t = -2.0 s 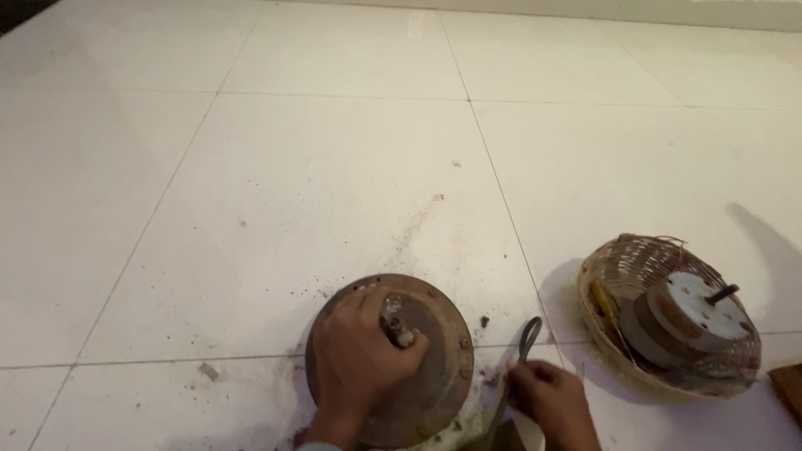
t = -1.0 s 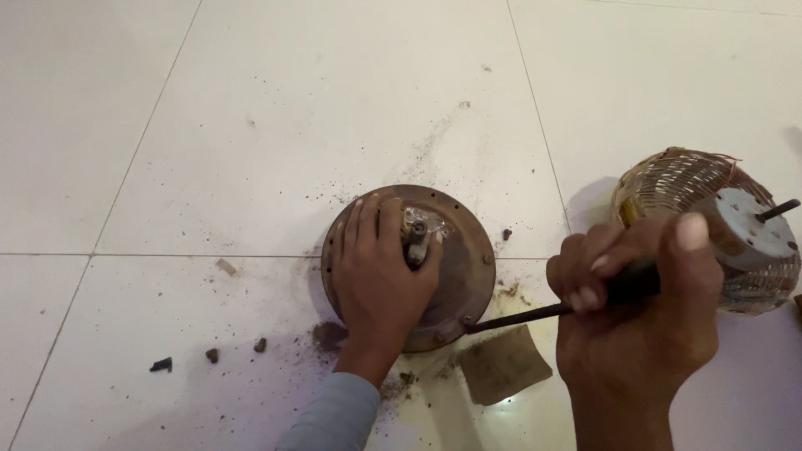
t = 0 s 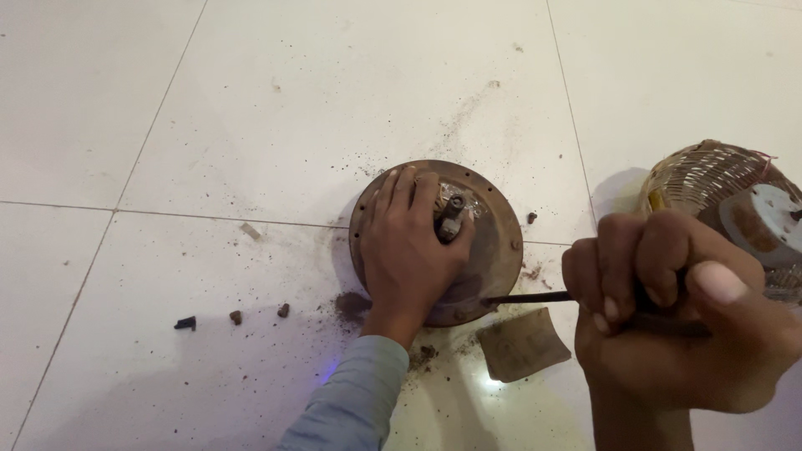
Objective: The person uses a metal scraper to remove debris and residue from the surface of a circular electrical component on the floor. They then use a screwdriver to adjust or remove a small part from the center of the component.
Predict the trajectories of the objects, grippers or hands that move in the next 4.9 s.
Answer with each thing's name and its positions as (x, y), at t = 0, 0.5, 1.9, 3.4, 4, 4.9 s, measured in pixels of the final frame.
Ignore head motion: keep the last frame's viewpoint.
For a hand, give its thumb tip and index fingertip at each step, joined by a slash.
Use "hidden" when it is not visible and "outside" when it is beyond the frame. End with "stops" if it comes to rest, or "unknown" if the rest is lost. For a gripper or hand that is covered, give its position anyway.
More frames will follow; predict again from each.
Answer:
long black metal tool with loop handle: (579, 296) (574, 275) (551, 287) (516, 306) (557, 307) (595, 284)
left hand: (463, 211)/(433, 177) (464, 212)/(433, 179) (467, 215)/(434, 178) (479, 209)/(441, 167) stops
right hand: (733, 258)/(692, 308) (659, 211)/(618, 233) (679, 230)/(629, 283) (545, 306)/(536, 306) (756, 281)/(672, 329) (737, 164)/(675, 230)

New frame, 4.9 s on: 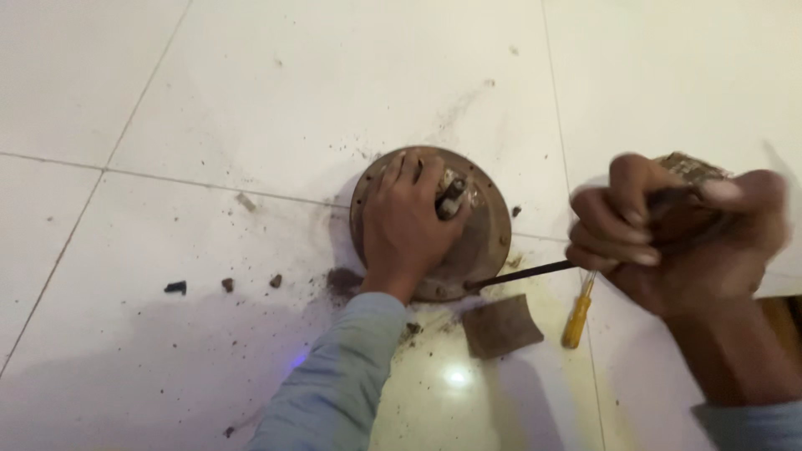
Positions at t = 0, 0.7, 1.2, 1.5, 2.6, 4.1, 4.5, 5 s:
long black metal tool with loop handle: (576, 263) (568, 278) (541, 234) (560, 271) (550, 278) (556, 224) (567, 257) (596, 267)
right hand: (706, 163)/(649, 219) (711, 203)/(622, 248) (592, 141)/(583, 176) (690, 181)/(631, 251) (679, 218)/(643, 273) (668, 137)/(620, 202) (701, 220)/(624, 268) (763, 148)/(699, 210)

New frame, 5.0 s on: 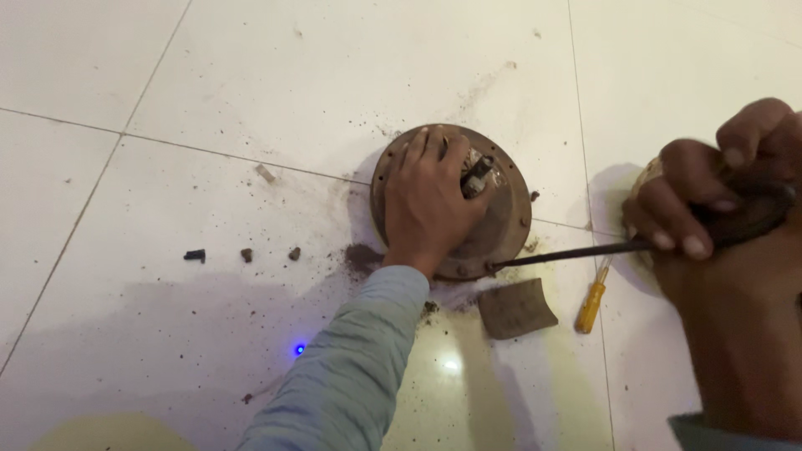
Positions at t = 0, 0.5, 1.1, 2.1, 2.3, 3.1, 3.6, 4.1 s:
long black metal tool with loop handle: (620, 248) (578, 247) (588, 265) (611, 258) (597, 260) (616, 243) (614, 235) (590, 271)
small rusty screw: (491, 266) (488, 265) (485, 262) (491, 264) (489, 264) (488, 264) (485, 266) (474, 268)
right hand: outside/(732, 192) (738, 230)/(635, 215) (736, 231)/(660, 271) (745, 213)/(723, 286) (748, 208)/(717, 254) (751, 205)/(690, 231) (740, 165)/(673, 174) (666, 190)/(623, 208)

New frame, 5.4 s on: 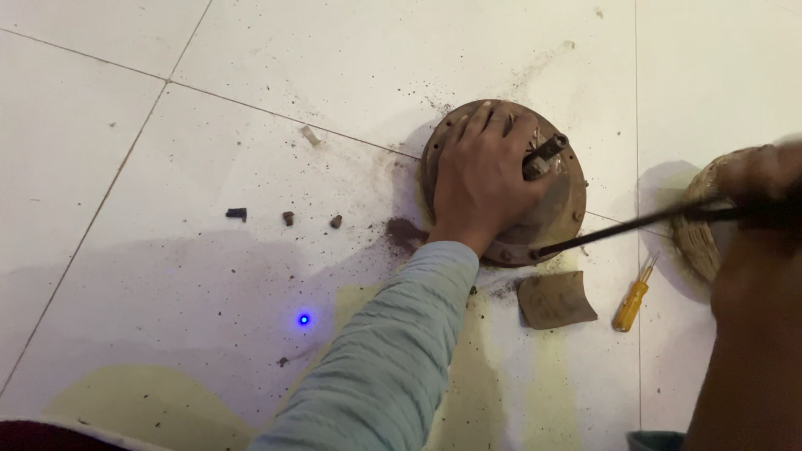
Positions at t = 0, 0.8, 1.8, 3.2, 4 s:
long black metal tool with loop handle: (658, 217) (677, 244) (640, 225) (575, 324) (621, 400)
small rusty screw: (535, 254) (535, 254) (535, 257) (532, 256) (516, 252)
left hand: (555, 166)/(529, 117) (554, 167)/(529, 120) (558, 168)/(529, 119) (556, 165)/(527, 119) (537, 182)/(515, 110)
right hand: outside/(774, 218) outside/(766, 223) (754, 182)/(709, 213) (595, 223)/(578, 225) (522, 255)/(535, 256)

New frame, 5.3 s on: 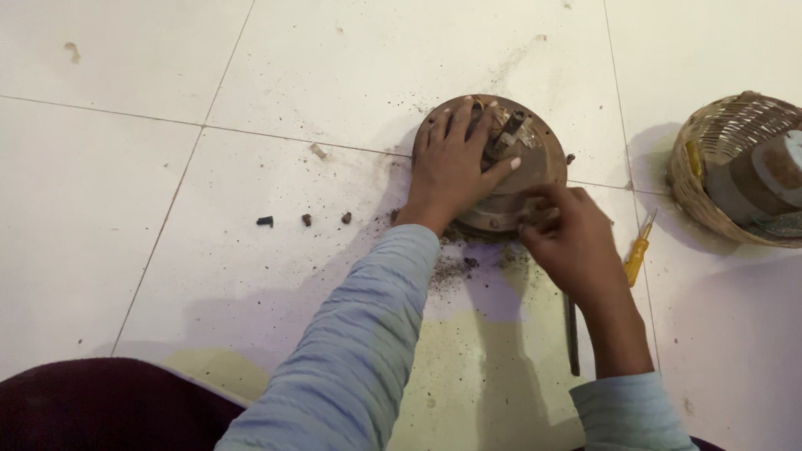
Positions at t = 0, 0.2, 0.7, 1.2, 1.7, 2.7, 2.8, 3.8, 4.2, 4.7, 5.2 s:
small yellow screwdriver: (640, 248) (640, 248) (640, 248) (640, 248) (640, 248) (640, 248) (640, 248) (528, 201) (489, 213) (474, 218) (468, 217)
small rusty screw: (524, 222) (524, 221) (526, 218) (522, 216) (523, 215) (514, 198) (513, 199) (456, 160) (456, 156) (449, 168) (452, 171)
left hand: (519, 160)/(492, 99) (519, 159)/(493, 102) (482, 168)/(465, 119) (480, 197)/(458, 129) (480, 195)/(457, 130) (499, 194)/(504, 188) (501, 195)/(506, 189) (456, 151)/(474, 173) (448, 146)/(457, 158) (445, 146)/(445, 179) (449, 153)/(466, 174)
right hand: (525, 223)/(529, 205) (526, 222)/(525, 209) (523, 221)/(531, 216) (514, 217)/(536, 213) (529, 223)/(532, 194) (527, 203)/(518, 192) (524, 202)/(515, 192) (538, 213)/(527, 198) (486, 206)/(477, 198) (469, 211)/(453, 216) (461, 214)/(453, 198)

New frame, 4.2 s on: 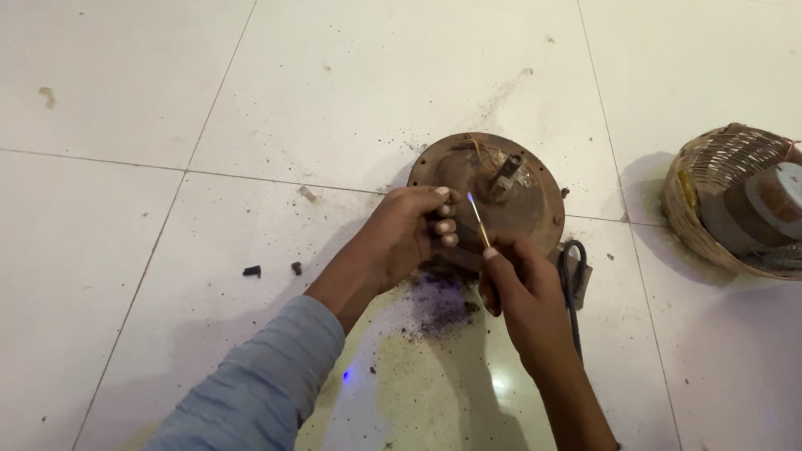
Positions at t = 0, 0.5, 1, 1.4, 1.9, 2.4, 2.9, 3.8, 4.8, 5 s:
small yellow screwdriver: (493, 261) (476, 265) (470, 265) (471, 260) (487, 269) (490, 264) (476, 264) (494, 306) (511, 292) (504, 289)
small rusty screw: (454, 197) (448, 209) (450, 212) (450, 213) (470, 217) (445, 217) (451, 220) (467, 234) (452, 229) hidden
left hand: (445, 188)/(455, 200) (443, 188)/(443, 222) (447, 195)/(465, 215) (445, 199)/(460, 225) (467, 209)/(466, 247) (448, 193)/(417, 234) (455, 193)/(423, 235) (468, 217)/(454, 260) (457, 222)/(450, 235) (455, 222)/(442, 224)
right hand: (488, 250)/(478, 240) (470, 255)/(453, 259) (462, 258)/(452, 240) (461, 250)/(458, 228) (480, 239)/(469, 220) (479, 240)/(464, 253) (464, 242)/(454, 259) (472, 246)/(462, 265) (501, 249)/(489, 230) (489, 248)/(476, 230)

